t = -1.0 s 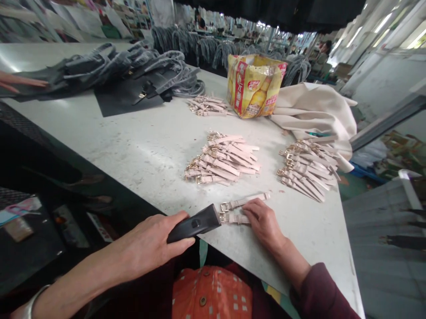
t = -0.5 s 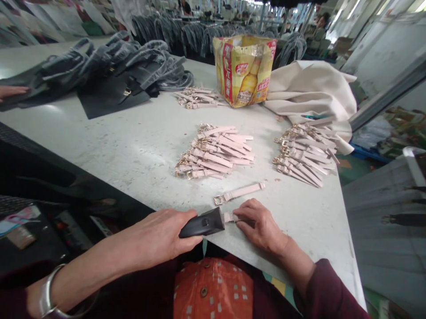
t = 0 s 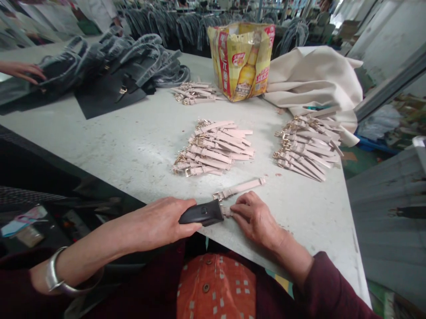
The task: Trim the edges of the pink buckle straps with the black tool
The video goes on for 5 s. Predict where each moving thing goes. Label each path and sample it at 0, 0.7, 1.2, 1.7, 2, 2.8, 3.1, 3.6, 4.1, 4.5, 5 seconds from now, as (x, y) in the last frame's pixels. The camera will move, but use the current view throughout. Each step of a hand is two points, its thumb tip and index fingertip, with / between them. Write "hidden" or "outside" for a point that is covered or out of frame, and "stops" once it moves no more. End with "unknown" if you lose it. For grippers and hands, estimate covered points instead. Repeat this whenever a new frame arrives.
black electric trimmer: (202, 214) (207, 214) (207, 214) (204, 207) (222, 224) (228, 217) (214, 211) (228, 212) (208, 211) (204, 208) (215, 206)
pink buckle strap: (228, 212) (239, 213) (234, 213) (233, 211) (239, 212) (238, 211) (238, 211) (237, 212) (235, 213) (235, 212) (241, 210)
left hand: (200, 224)/(193, 227) (204, 224)/(197, 228) (202, 223)/(196, 226) (200, 221)/(193, 222) (214, 239)/(212, 228) (221, 229)/(217, 221) (208, 224)/(202, 221) (219, 223)/(215, 220) (203, 221)/(195, 223) (202, 218)/(193, 220) (212, 213)/(203, 215)
right hand: (234, 213)/(232, 218) (238, 201)/(239, 209) (238, 215)/(234, 215) (239, 213)/(234, 214) (240, 211)/(234, 208) (244, 212)/(237, 199) (243, 212)/(237, 200) (245, 213)/(238, 200) (244, 212)/(237, 205) (243, 214)/(236, 207) (239, 212)/(235, 212)

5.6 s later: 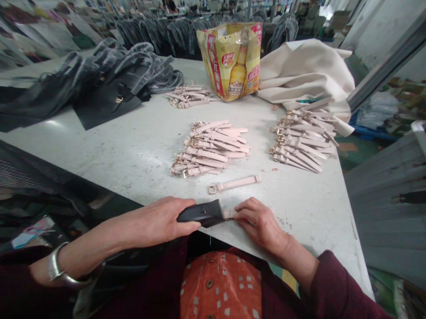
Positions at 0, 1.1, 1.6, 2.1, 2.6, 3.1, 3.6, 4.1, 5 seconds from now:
black electric trimmer: (202, 214) (219, 208) (203, 208) (187, 207) (195, 210) (194, 203) (185, 204) (215, 212) (198, 206)
pink buckle strap: (231, 214) (242, 210) (282, 148) hidden hidden hidden hidden hidden hidden
pink buckle strap: (235, 183) (235, 183) (235, 183) (226, 186) (222, 205) (223, 205) (219, 204) (227, 204) (239, 205)
left hand: (198, 224)/(191, 227) (216, 217)/(213, 218) unknown
right hand: (238, 218)/(234, 224) (237, 219)/(233, 214) (283, 153)/(283, 152) (233, 186)/(229, 180) (230, 210)/(225, 213) (232, 209)/(225, 213) (233, 209)/(216, 205) (234, 215)/(215, 198) (258, 210)/(252, 205)

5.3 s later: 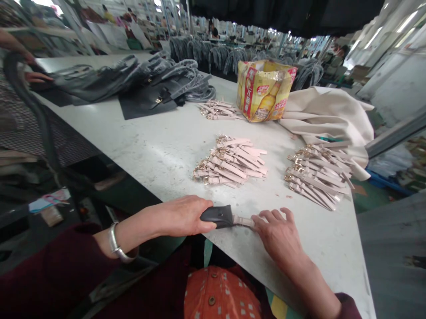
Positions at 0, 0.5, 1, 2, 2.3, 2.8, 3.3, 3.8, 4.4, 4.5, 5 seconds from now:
black electric trimmer: (216, 216) (221, 217) (226, 219) (240, 223) (233, 225) (238, 221) (234, 225) (221, 208) (219, 206) (221, 211) (224, 203)
pink buckle strap: (245, 222) hidden hidden (257, 229) (255, 227) (259, 230) (256, 229) (250, 224) stops

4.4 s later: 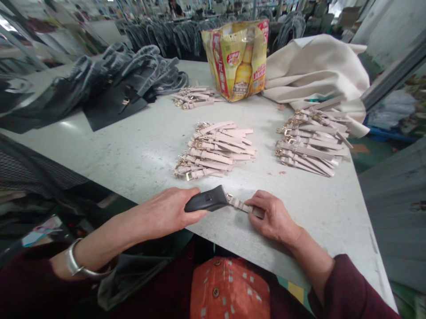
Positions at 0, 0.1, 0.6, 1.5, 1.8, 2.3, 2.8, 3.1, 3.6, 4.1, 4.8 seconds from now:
black electric trimmer: (207, 200) (210, 205) (213, 195) (207, 192) (207, 203) (203, 203) (220, 211) (228, 208) (218, 213) (226, 216) (206, 215)
pink buckle strap: (245, 207) (245, 208) (246, 208) (244, 209) (244, 209) (238, 218) (246, 222) (252, 222) (242, 221) (249, 225) (237, 224)
left hand: (203, 211)/(197, 211) (206, 214)/(198, 214) (209, 205)/(202, 206) (204, 201)/(200, 202) (204, 214)/(196, 215) (198, 215)/(190, 216) (215, 220)/(209, 220) (221, 215)/(213, 215) (211, 221)/(202, 220) (218, 227)/(209, 226) (200, 224)/(193, 226)
right hand: (254, 217)/(243, 211) (254, 217)/(244, 211) (255, 217)/(243, 210) (253, 218)/(243, 211) (251, 215)/(244, 211) (245, 219)/(239, 223) (249, 223)/(249, 229) (250, 223)/(251, 221) (247, 224)/(246, 223) (250, 222)/(245, 228) (246, 223)/(244, 226)

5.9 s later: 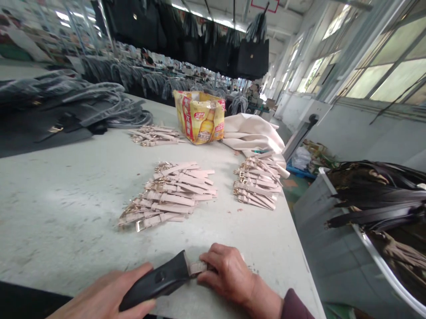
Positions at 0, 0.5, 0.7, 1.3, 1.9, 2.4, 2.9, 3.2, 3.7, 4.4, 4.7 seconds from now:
black electric trimmer: hidden (127, 290) (113, 294) outside (137, 308) (155, 300) (164, 297) (167, 291) (173, 278) (172, 268) (169, 270)
pink buckle strap: (198, 267) (255, 190) hidden hidden hidden hidden hidden hidden hidden hidden hidden
pink buckle strap: hidden hidden (184, 209) (179, 192) (189, 280) (194, 271) (198, 270) (194, 268) (203, 265) stops
right hand: (200, 274)/(206, 268) (243, 181)/(244, 178) (195, 208)/(191, 206) (184, 200)/(181, 206) (202, 276)/(188, 270) (201, 275)/(194, 275) (201, 274)/(199, 279) (196, 277)/(202, 280) (207, 274)/(199, 261) (212, 269)/(204, 268) (214, 268)/(205, 267)

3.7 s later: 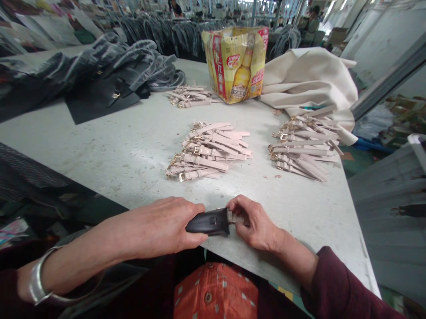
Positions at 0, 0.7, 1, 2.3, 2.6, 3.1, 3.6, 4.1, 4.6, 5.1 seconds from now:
black electric trimmer: (209, 222) (208, 214) (205, 215) (230, 219) (219, 215) (223, 201) (229, 213) (204, 206) (208, 203) (203, 215)
pink buckle strap: (235, 218) (236, 216) (236, 216) (249, 218) (243, 217) (239, 215) (247, 215) (236, 215) (241, 210) (234, 220)
left hand: (202, 235)/(196, 237) (202, 224)/(195, 224) (199, 226)/(193, 227) (222, 228)/(216, 226) (215, 225)/(207, 224) (217, 212)/(208, 212) (222, 224)/(216, 222) (199, 213)/(190, 214) (204, 214)/(195, 214) (199, 227)/(189, 228)
right hand: (239, 226)/(232, 214) (244, 223)/(236, 220) (246, 223)/(237, 220) (245, 224)/(245, 216) (246, 223)/(247, 216) (247, 221)/(248, 216) (246, 219)/(249, 216) (249, 221)/(247, 217) (250, 215)/(244, 213) (242, 225)/(236, 230)

